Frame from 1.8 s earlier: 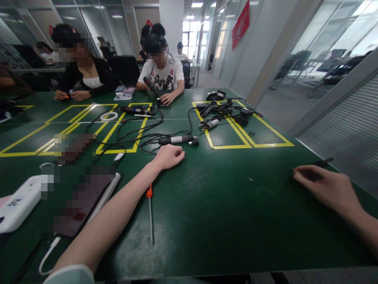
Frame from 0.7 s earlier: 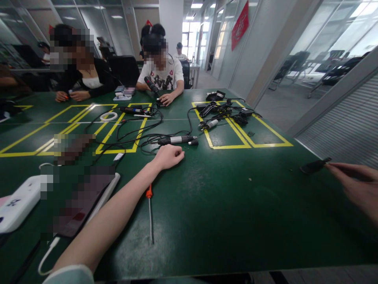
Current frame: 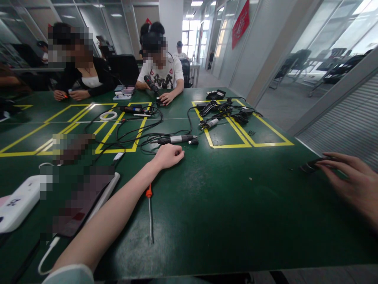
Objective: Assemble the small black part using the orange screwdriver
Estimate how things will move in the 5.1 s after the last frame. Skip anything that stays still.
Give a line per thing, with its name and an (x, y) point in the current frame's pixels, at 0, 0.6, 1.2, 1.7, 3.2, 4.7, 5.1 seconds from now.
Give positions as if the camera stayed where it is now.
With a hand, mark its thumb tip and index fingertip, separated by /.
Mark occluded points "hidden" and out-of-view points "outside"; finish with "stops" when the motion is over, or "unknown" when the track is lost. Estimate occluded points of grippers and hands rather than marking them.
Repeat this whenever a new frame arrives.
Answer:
right hand: (319, 168)/(316, 167) (316, 169)/(313, 168) (317, 169)/(316, 168) (313, 169)/(317, 170) (305, 164)/(317, 165) (313, 167)/(321, 165) unknown

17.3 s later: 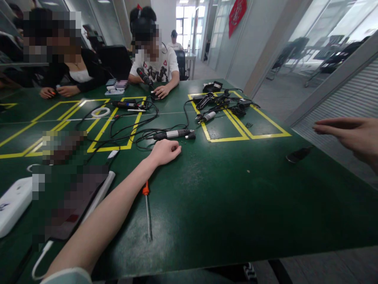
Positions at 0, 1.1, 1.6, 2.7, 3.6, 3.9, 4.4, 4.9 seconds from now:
small black part: (298, 155) (298, 155) (298, 155) (298, 155) (298, 155) (298, 152) (301, 192) (220, 179)
left hand: (179, 148)/(174, 155) (179, 147)/(174, 155) (179, 147)/(174, 155) (179, 148)/(174, 155) (179, 148)/(173, 155) (180, 148)/(175, 155) (187, 150)/(181, 157) (203, 182)/(212, 169)

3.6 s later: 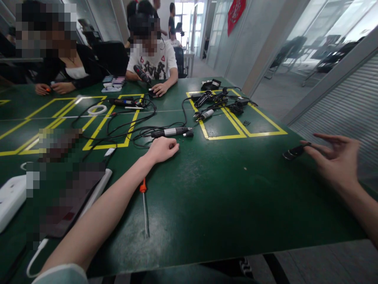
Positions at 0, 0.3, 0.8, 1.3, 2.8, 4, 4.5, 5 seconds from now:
small black part: (294, 152) (295, 149) (296, 188) (217, 175) (194, 165) stops
left hand: (177, 145)/(172, 153) (179, 146)/(173, 153) (185, 148)/(179, 155) (201, 179)/(210, 166) (194, 176)/(209, 157) (199, 178)/(199, 171) (195, 179)/(200, 170) (195, 179)/(200, 168)
right hand: (295, 150)/(318, 143) (287, 151)/(290, 148) (290, 189)/(285, 180) (209, 183)/(203, 176) (192, 174)/(199, 162) (190, 174)/(203, 167) (189, 189)/(202, 187) (151, 213)/(153, 208)

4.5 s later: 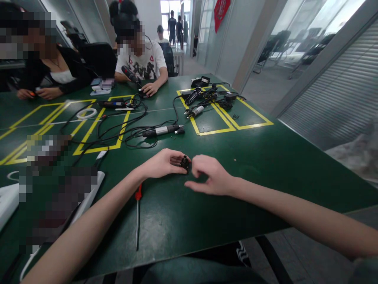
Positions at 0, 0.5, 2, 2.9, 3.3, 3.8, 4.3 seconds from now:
orange-handled screwdriver: (138, 208) (138, 208) (218, 130) (199, 138) (195, 142) (199, 137) (199, 136)
right hand: (182, 185)/(195, 182) (147, 211)/(149, 206) (195, 130)/(213, 142) (184, 140)/(191, 144) (183, 146)/(189, 144) (185, 140)/(194, 138) (189, 145)/(192, 131)

